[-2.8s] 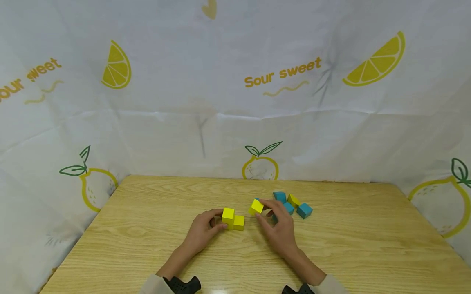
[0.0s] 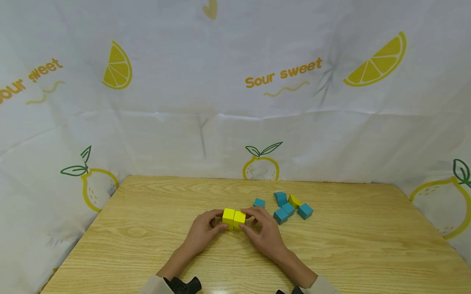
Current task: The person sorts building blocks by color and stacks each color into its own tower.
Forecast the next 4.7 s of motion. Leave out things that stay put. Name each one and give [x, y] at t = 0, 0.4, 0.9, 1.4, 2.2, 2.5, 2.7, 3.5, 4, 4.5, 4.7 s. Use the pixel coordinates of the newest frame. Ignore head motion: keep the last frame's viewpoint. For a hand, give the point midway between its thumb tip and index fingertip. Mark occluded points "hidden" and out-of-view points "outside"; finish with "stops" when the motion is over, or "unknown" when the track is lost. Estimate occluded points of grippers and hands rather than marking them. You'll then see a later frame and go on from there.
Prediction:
right hand: [246, 220] [246, 220] [246, 220] [246, 220] [246, 219] [246, 219] [248, 218] [280, 203] [297, 197] [300, 198] [301, 199]

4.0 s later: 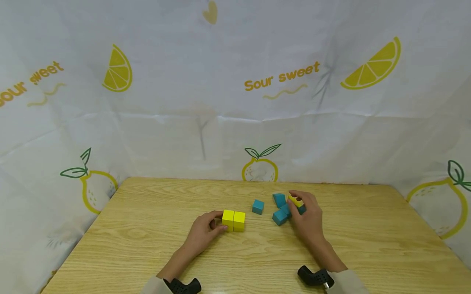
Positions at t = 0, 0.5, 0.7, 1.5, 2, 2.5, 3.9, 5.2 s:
yellow triangular block: [295, 201] [294, 201] [294, 201] [293, 201] [294, 202] [293, 201] [291, 193] [277, 198]
right hand: [296, 198] [299, 199] [300, 200] [298, 202] [298, 203] [299, 202] [298, 194] [281, 199]

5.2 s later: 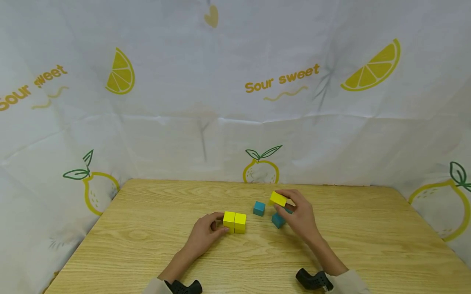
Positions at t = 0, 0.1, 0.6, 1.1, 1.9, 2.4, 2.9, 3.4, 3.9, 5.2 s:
yellow triangular block: [277, 199] [275, 200] [257, 205] [244, 212] [236, 215] stops
left hand: [234, 224] [234, 224] [234, 224] [234, 224] [234, 224] [234, 224] [234, 224] [234, 224] [234, 224] [275, 238]
right hand: [281, 200] [279, 200] [261, 206] [248, 212] [242, 217] [243, 216] [243, 216] [243, 216] [243, 216] [293, 221]

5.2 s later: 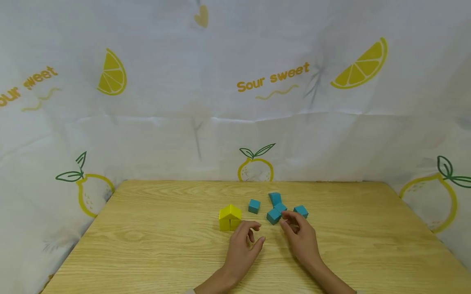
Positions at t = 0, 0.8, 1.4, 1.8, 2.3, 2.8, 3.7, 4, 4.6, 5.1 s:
blue cube block: [273, 216] [272, 216] [271, 221] [271, 225] [269, 233] stops
blue cube block: [301, 212] [301, 212] [301, 212] [301, 212] [301, 212] [301, 212] [300, 212] [300, 212] [297, 216] [289, 223]
left hand: [269, 234] [274, 221] [272, 221] [273, 226] [271, 234] stops
right hand: [287, 218] [285, 219] [281, 220] [282, 223] [279, 231] [295, 216] [309, 213] [309, 214] [306, 215] [299, 222]

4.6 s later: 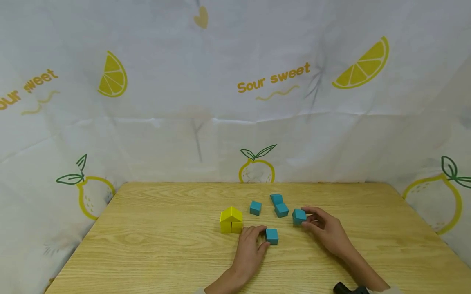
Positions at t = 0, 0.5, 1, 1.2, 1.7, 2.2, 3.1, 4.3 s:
blue cube block: [299, 217] [291, 225] [285, 233] [284, 234] stops
right hand: [308, 216] [301, 224] [294, 232] [293, 233] [292, 236] [291, 236] [297, 226] [292, 213]

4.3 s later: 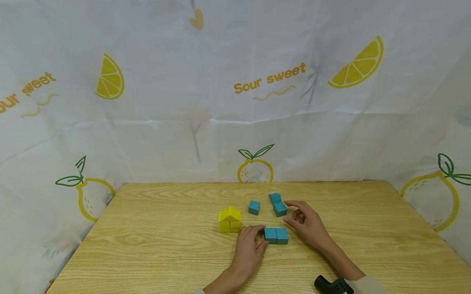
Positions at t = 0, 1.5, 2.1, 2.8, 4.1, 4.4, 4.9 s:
blue cube block: [280, 209] [280, 209] [282, 210] [283, 208] [275, 224] [273, 227] [272, 228]
right hand: [291, 212] [290, 210] [291, 211] [293, 210] [286, 223] [284, 226] [283, 229]

